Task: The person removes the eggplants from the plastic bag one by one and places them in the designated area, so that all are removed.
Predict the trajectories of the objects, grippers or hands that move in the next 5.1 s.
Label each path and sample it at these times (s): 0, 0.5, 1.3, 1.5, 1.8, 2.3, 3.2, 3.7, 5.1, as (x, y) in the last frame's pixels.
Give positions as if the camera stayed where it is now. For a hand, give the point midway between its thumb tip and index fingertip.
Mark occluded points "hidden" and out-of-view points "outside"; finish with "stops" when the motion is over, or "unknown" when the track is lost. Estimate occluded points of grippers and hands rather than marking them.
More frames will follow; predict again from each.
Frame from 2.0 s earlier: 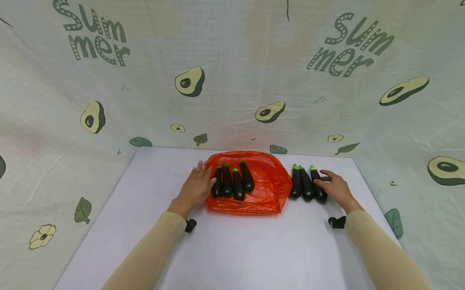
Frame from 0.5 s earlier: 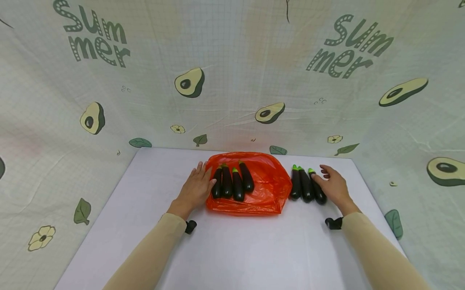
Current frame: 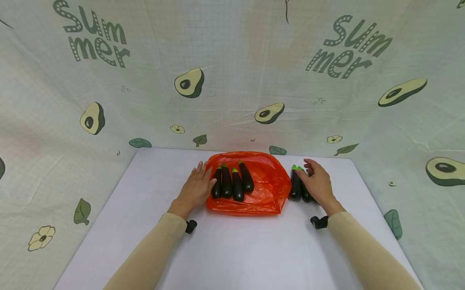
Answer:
dark purple eggplant with green stem: (246, 177) (246, 177) (246, 177) (246, 177) (246, 177) (245, 177) (250, 176) (251, 178) (273, 178)
right hand: (304, 166) (275, 167) (252, 167) (250, 166) (248, 166) (245, 168) (249, 169) (251, 170) (276, 170)

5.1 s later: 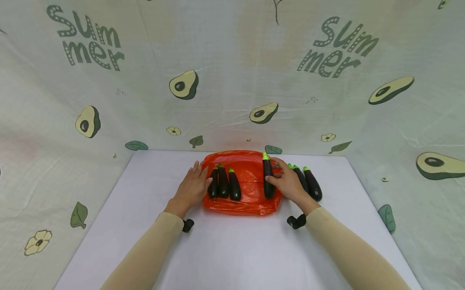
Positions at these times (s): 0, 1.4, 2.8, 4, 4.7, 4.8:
dark purple eggplant with green stem: (268, 176) (308, 171) (328, 183) (323, 185) stops
right hand: (271, 168) (313, 162) (333, 175) (328, 177) (330, 174) (329, 173)

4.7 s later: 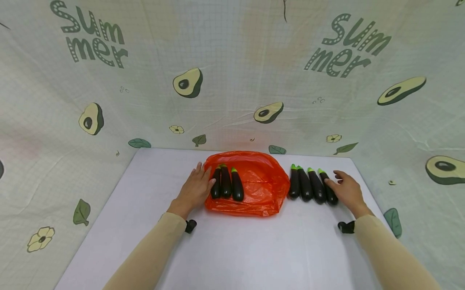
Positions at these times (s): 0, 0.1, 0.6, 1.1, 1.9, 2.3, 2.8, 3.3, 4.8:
dark purple eggplant with green stem: (238, 185) (238, 185) (238, 185) (238, 185) (238, 185) (238, 185) (237, 186) (237, 186) (247, 177)
right hand: (336, 176) (335, 175) (321, 167) (296, 162) (250, 168) (242, 172) (238, 176) (236, 177) (250, 173)

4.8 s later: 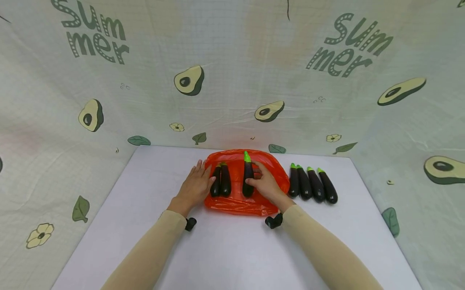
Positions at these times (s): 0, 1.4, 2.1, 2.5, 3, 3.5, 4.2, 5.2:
dark purple eggplant with green stem: (248, 176) (271, 181) (294, 188) (301, 197) (307, 211) (309, 219) stops
right hand: (250, 171) (274, 174) (298, 181) (304, 190) (309, 204) (310, 211) stops

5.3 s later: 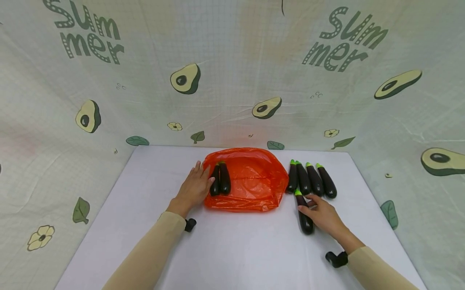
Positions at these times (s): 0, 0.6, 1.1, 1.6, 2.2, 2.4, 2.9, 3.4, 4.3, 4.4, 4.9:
dark purple eggplant with green stem: (304, 213) (298, 200) stops
dark purple eggplant with green stem: (225, 178) (225, 178) (225, 178) (225, 178) (225, 178) (225, 178) (225, 178) (224, 179) (233, 178) (235, 178) (240, 176)
right hand: (306, 205) (303, 193) (289, 182) (264, 173) (240, 167) (234, 167) (228, 168) (226, 167) (233, 169) (235, 169) (241, 166)

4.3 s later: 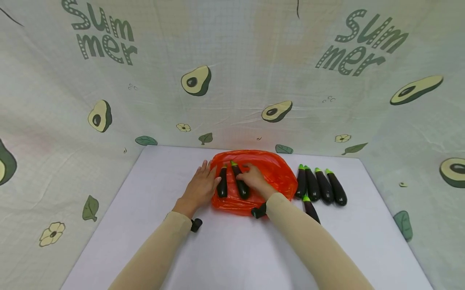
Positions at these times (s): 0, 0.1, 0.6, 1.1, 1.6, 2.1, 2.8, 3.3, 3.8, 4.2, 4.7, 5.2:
dark purple eggplant with green stem: (240, 181) (242, 181) (248, 179) (252, 178) (257, 177) (262, 176) (272, 177) (285, 180) (303, 184) (324, 196) (336, 215) (333, 220)
right hand: (241, 172) (243, 172) (249, 169) (254, 169) (258, 166) (263, 166) (275, 166) (288, 169) (307, 173) (326, 184) (338, 203) (334, 208)

